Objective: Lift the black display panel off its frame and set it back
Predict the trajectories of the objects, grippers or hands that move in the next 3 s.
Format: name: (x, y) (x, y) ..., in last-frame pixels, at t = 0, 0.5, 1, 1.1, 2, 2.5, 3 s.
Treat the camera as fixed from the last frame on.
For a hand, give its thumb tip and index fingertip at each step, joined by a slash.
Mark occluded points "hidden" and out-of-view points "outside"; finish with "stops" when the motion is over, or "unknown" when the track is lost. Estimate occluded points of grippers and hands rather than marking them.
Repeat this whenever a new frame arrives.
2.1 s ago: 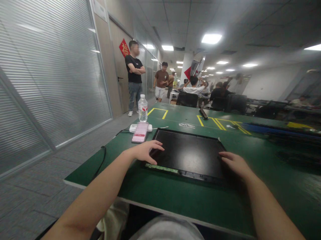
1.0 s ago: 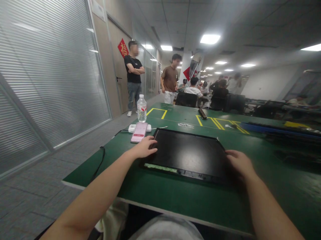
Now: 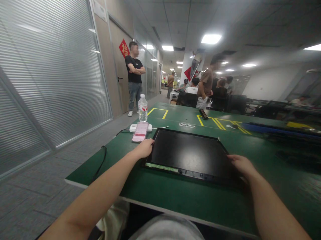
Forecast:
left hand: (152, 146)/(156, 145) (152, 146)/(159, 142) (155, 141)/(157, 134) (156, 141)/(156, 134) (159, 144)/(159, 136) stops

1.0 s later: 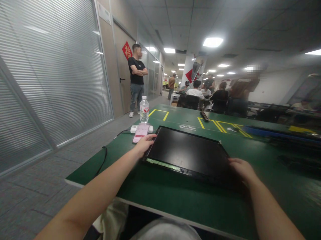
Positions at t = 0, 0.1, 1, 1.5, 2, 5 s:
black display panel: (189, 151) (189, 151) (188, 153) (188, 154) (188, 152) (266, 162)
left hand: (156, 142)/(158, 135) (157, 142)/(157, 136) (159, 146)/(160, 137) (160, 147)/(161, 139) (160, 145)/(161, 137) (160, 154)/(164, 149)
right hand: (231, 164)/(227, 161) (231, 164)/(227, 161) (230, 164)/(226, 162) (231, 166)/(226, 163) (231, 166)/(227, 162) (271, 166)/(282, 169)

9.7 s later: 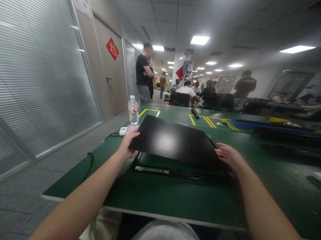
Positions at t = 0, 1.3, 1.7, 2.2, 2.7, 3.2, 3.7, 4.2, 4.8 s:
black display panel: (173, 141) (178, 145) (178, 144) (179, 147) stops
left hand: (141, 134)/(143, 126) (147, 140)/(149, 132) (148, 140)/(150, 132) (149, 141)/(151, 134) (149, 142)/(151, 136) (149, 142)/(151, 136) (149, 142)/(149, 137) stops
right hand: (219, 148)/(216, 144) (222, 149)/(220, 149) (223, 149)/(221, 150) (222, 151)/(220, 151) stops

